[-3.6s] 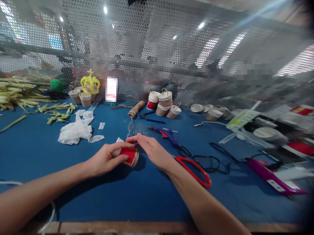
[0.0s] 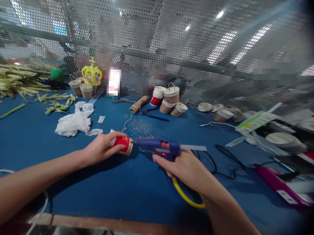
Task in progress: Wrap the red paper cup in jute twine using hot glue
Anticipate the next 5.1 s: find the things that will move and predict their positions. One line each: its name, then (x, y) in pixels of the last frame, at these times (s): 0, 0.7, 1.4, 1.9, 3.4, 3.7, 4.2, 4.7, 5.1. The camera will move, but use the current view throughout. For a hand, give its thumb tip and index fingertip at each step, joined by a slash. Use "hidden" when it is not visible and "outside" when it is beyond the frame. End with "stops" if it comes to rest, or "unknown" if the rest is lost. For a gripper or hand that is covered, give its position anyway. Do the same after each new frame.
left hand: (123, 145)/(125, 137) (124, 145)/(126, 137) (123, 145)/(126, 138) (123, 146)/(126, 138) (121, 151)/(127, 141) stops
right hand: (154, 156)/(167, 169) (153, 158)/(163, 168) (154, 160)/(167, 175) (154, 158)/(165, 169) (153, 153)/(158, 162) (153, 152)/(157, 161) (154, 154)/(159, 165) (155, 157)/(161, 167) (155, 157)/(162, 167)

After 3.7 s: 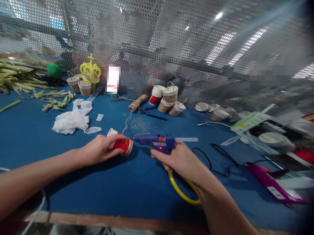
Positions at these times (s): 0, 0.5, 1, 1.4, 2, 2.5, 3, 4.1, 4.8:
right hand: (151, 150)/(155, 159) (152, 152)/(157, 162) (153, 155)/(159, 165) (154, 155)/(160, 165) (153, 154)/(159, 164) (153, 157)/(159, 166) (151, 150)/(156, 158) (153, 155)/(160, 167) (151, 150)/(157, 159)

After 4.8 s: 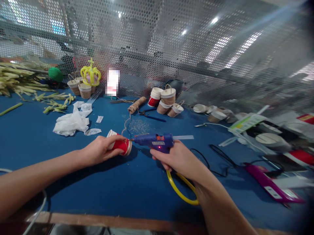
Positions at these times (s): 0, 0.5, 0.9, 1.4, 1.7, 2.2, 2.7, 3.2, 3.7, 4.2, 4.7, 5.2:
red paper cup: (120, 144) (120, 143) (120, 143) (121, 142) (124, 146) (123, 151) (123, 155) (122, 156) (122, 156) (119, 149) (119, 140) (118, 143)
blue hot glue gun: (156, 141) (156, 145) (166, 120) (167, 125) (163, 132) stops
jute twine strand: (125, 125) (125, 125) (125, 125) (125, 125) (136, 129) (142, 139) (139, 141) (137, 140) (136, 137) (132, 134) (131, 132) (129, 131)
left hand: (120, 149)/(125, 140) (120, 146)/(124, 137) (121, 147)/(124, 137) (121, 149)/(127, 139) (123, 154)/(130, 143) (126, 152)/(128, 139) (124, 160)/(129, 146) (123, 161)/(130, 150) (123, 165)/(128, 156) (123, 149)/(124, 141) (121, 142)/(122, 130) (123, 141)/(124, 133)
right hand: (149, 150)/(155, 159) (150, 154)/(157, 164) (161, 125)/(161, 129) (148, 124)/(148, 129) (130, 129)/(125, 134) (142, 138)/(136, 138) (136, 135)/(133, 139) (133, 137)/(131, 142) (130, 141)/(129, 144) (133, 134)/(133, 141) (129, 142)/(134, 145) (129, 147)/(131, 148)

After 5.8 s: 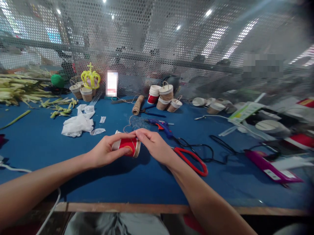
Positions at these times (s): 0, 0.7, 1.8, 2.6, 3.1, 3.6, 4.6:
blue hot glue gun: (162, 126) (160, 125) (158, 136) (157, 141) (158, 144) (159, 143) (158, 141)
left hand: (129, 149)/(134, 138) (127, 145)/(130, 140) (126, 142)/(128, 137) (127, 140)/(127, 135) (127, 140)/(127, 136) (127, 141)/(128, 136) (127, 144)/(129, 137)
right hand: (136, 132)/(130, 138) (160, 124)/(160, 123) (151, 144)/(157, 150) (153, 147)/(162, 156) (155, 147)/(153, 151) (156, 147)/(156, 155) (156, 144)/(155, 150)

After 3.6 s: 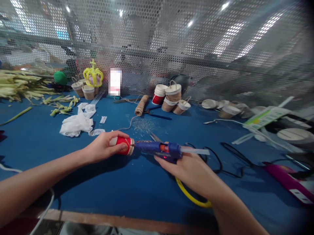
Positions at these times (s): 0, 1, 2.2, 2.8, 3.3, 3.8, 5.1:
left hand: (126, 145)/(128, 139) (126, 148)/(130, 141) (125, 153)/(131, 144) (126, 150)/(130, 142) (126, 148)/(129, 141) (127, 148)/(130, 141) (125, 152)/(131, 144)
right hand: (158, 154)/(157, 163) (159, 151)/(157, 157) (159, 150)/(161, 158) (160, 153)/(162, 163) (160, 155)/(158, 159) (160, 155)/(161, 162) (159, 151)/(166, 163)

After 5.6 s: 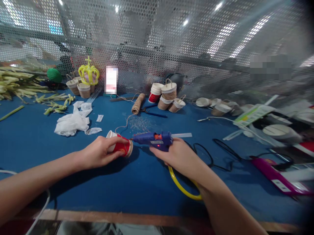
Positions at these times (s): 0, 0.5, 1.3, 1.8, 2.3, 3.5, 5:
red paper cup: (121, 145) (120, 145) (121, 145) (121, 139) (120, 138) (123, 152) (122, 152)
blue hot glue gun: (155, 140) (159, 147) (156, 141) (162, 126) (162, 125) (168, 129) (168, 129)
jute twine strand: (126, 126) (126, 126) (126, 126) (126, 126) (126, 126) (138, 135) (135, 132)
left hand: (122, 151)/(127, 143) (123, 146)/(126, 139) (121, 152)/(127, 143) (120, 147)/(126, 139) (121, 152)/(128, 143) (125, 155)/(129, 142) (123, 162)/(130, 155)
right hand: (153, 146)/(165, 158) (155, 154)/(157, 161) (152, 147)/(163, 156) (155, 137)/(162, 141) (160, 123)/(167, 131) (137, 127)/(138, 132) (130, 136)/(131, 142)

